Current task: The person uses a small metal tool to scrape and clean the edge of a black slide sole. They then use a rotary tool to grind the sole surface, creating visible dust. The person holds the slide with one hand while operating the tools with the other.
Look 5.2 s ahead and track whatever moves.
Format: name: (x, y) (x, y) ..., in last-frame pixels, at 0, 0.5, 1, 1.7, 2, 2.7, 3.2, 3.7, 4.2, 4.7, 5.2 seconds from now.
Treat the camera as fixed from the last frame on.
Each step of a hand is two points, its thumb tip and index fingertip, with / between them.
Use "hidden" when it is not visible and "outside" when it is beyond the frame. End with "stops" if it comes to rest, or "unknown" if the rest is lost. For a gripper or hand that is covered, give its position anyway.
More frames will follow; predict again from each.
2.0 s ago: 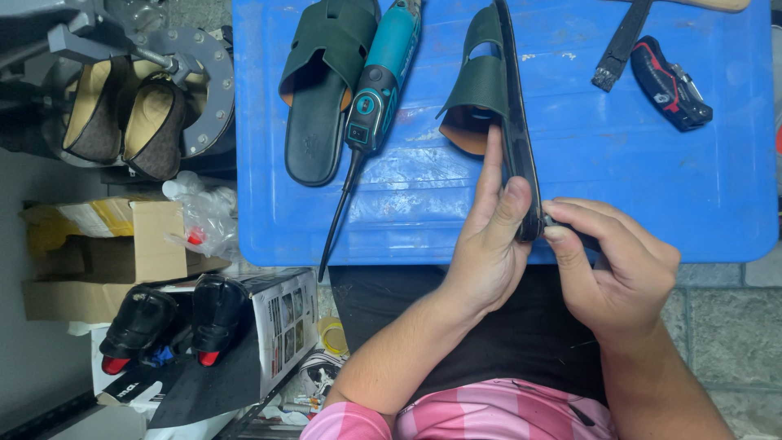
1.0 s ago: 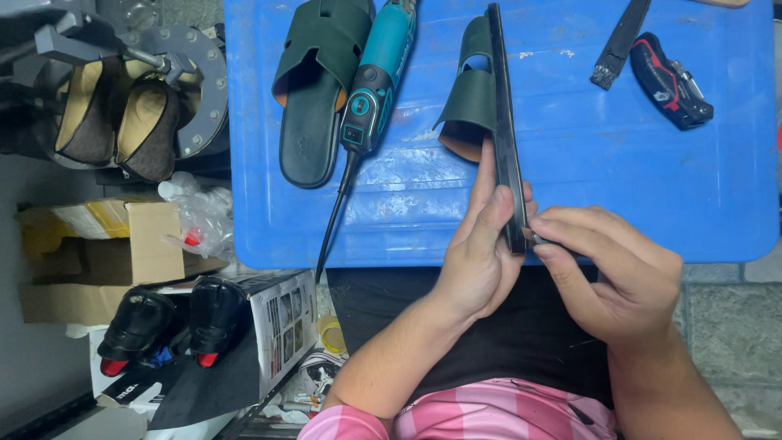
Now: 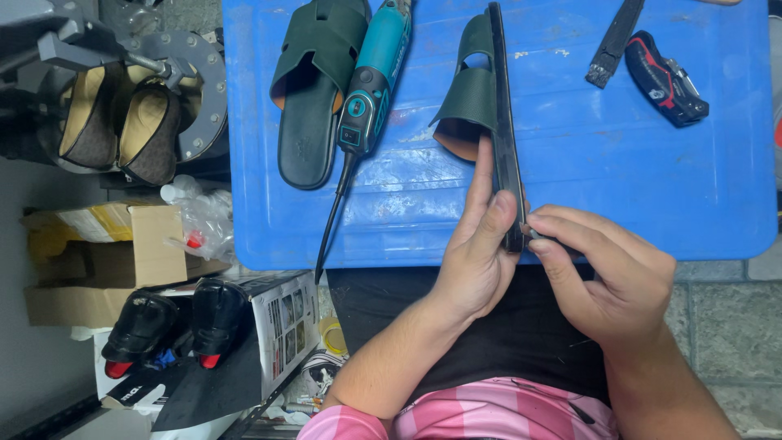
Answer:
green slide sandal with black sole: (497, 127) (500, 127) (500, 127) (528, 126) (551, 122) (427, 235) (312, 243) (355, 212) (365, 190) (363, 194) (403, 203)
slim grey and red utility knife: (578, 257) (581, 253) (582, 249) (616, 222) (648, 192) (646, 203) stops
teal Makita rotary tool: (374, 73) (374, 73) (374, 73) hidden hidden hidden (415, 47) (483, 57) (543, 149) (458, 128) (486, 158)
left hand: (501, 197)/(490, 144) (499, 197)/(491, 144) (501, 199)/(493, 143) (447, 174)/(523, 180) (449, 174)/(535, 174) (319, 327)/(398, 275) (284, 319)/(298, 292) (332, 277)/(341, 252) (356, 251)/(280, 231) (463, 254)/(422, 199) (435, 230)/(399, 153)
right hand: (538, 232)/(543, 215) (538, 232)/(545, 214) (541, 228)/(547, 210) (625, 183)/(647, 176) (634, 189)/(641, 180) (500, 198)/(510, 153) (424, 29)/outside (524, 16)/(513, 11) (638, 95)/(557, 96) (495, 97)/(462, 116) (550, 98)/(488, 105)

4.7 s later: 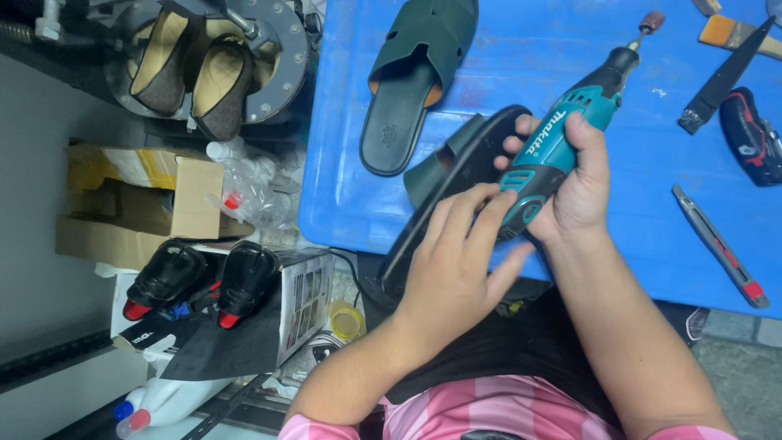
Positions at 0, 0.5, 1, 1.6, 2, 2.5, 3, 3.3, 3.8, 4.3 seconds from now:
green slide sandal with black sole: (447, 183) (486, 199) (488, 223) (475, 244) stops
teal Makita rotary tool: (563, 138) (595, 171) (745, 333) (604, 286) (594, 273) (584, 271) (565, 283) (562, 286) (570, 271) (559, 282)
left hand: (535, 259)/(510, 200) (504, 233)/(497, 151) (498, 238)/(513, 158) (505, 185)/(504, 199) (503, 179)/(523, 195) (504, 179)/(525, 200) (500, 174)/(515, 198) (500, 173)/(517, 196) (496, 171)/(515, 195) (496, 169)/(518, 188)
right hand: (581, 117)/(539, 129) (644, 128)/(571, 123) (693, 339)/(687, 281) (558, 292)/(581, 227) (555, 290)/(576, 221) (548, 286)/(571, 218) (535, 297)/(554, 231) (532, 297)/(549, 233) (536, 286)/(558, 221) (530, 295)/(547, 230)

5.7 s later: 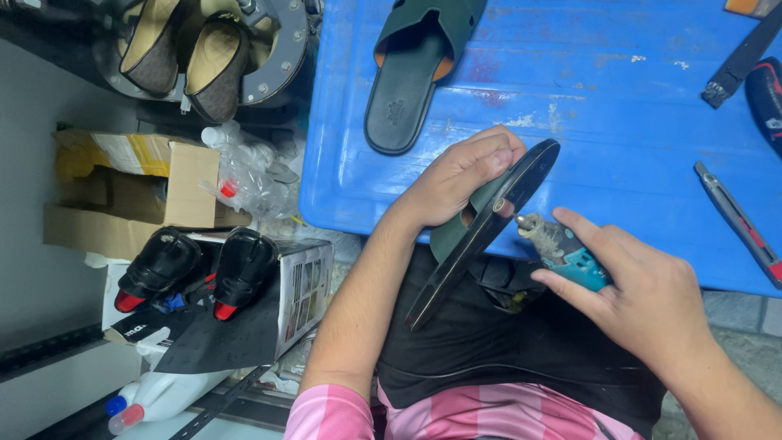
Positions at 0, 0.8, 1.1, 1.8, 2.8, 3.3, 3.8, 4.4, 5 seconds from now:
green slide sandal with black sole: (478, 230) (476, 231) (482, 229) (487, 229) (487, 230) (485, 231) (488, 229) (507, 209) (507, 210)
teal Makita rotary tool: (579, 263) (563, 281) (602, 261) (576, 272) (579, 265) (564, 287) (565, 285) (606, 254) (592, 262)
left hand: (504, 154)/(516, 180) (505, 155)/(516, 179) (508, 146)/(525, 168) (517, 142)/(534, 159) (514, 143)/(532, 161) (512, 144)/(530, 163) (513, 142)/(529, 159) (525, 114)/(542, 129) (520, 115)/(542, 127)
right hand: (541, 277)/(560, 211) (533, 294)/(544, 229) (562, 279)/(585, 211) (541, 285)/(552, 219) (543, 283)/(555, 218) (533, 298)/(540, 233) (530, 296)/(542, 233) (569, 276)/(579, 205) (555, 280)/(560, 213)

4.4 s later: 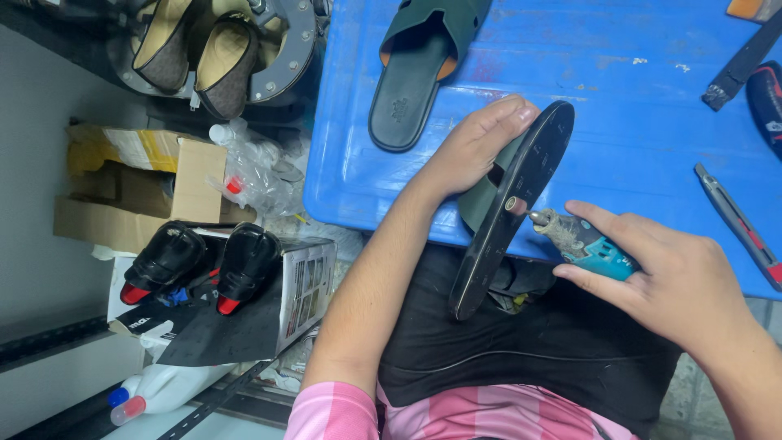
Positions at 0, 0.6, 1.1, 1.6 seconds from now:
teal Makita rotary tool: (601, 253) (588, 260) (583, 257) (576, 275)
right hand: (565, 274)/(576, 204) (551, 277)/(557, 211) (545, 277)/(554, 214) (543, 292)/(543, 230)

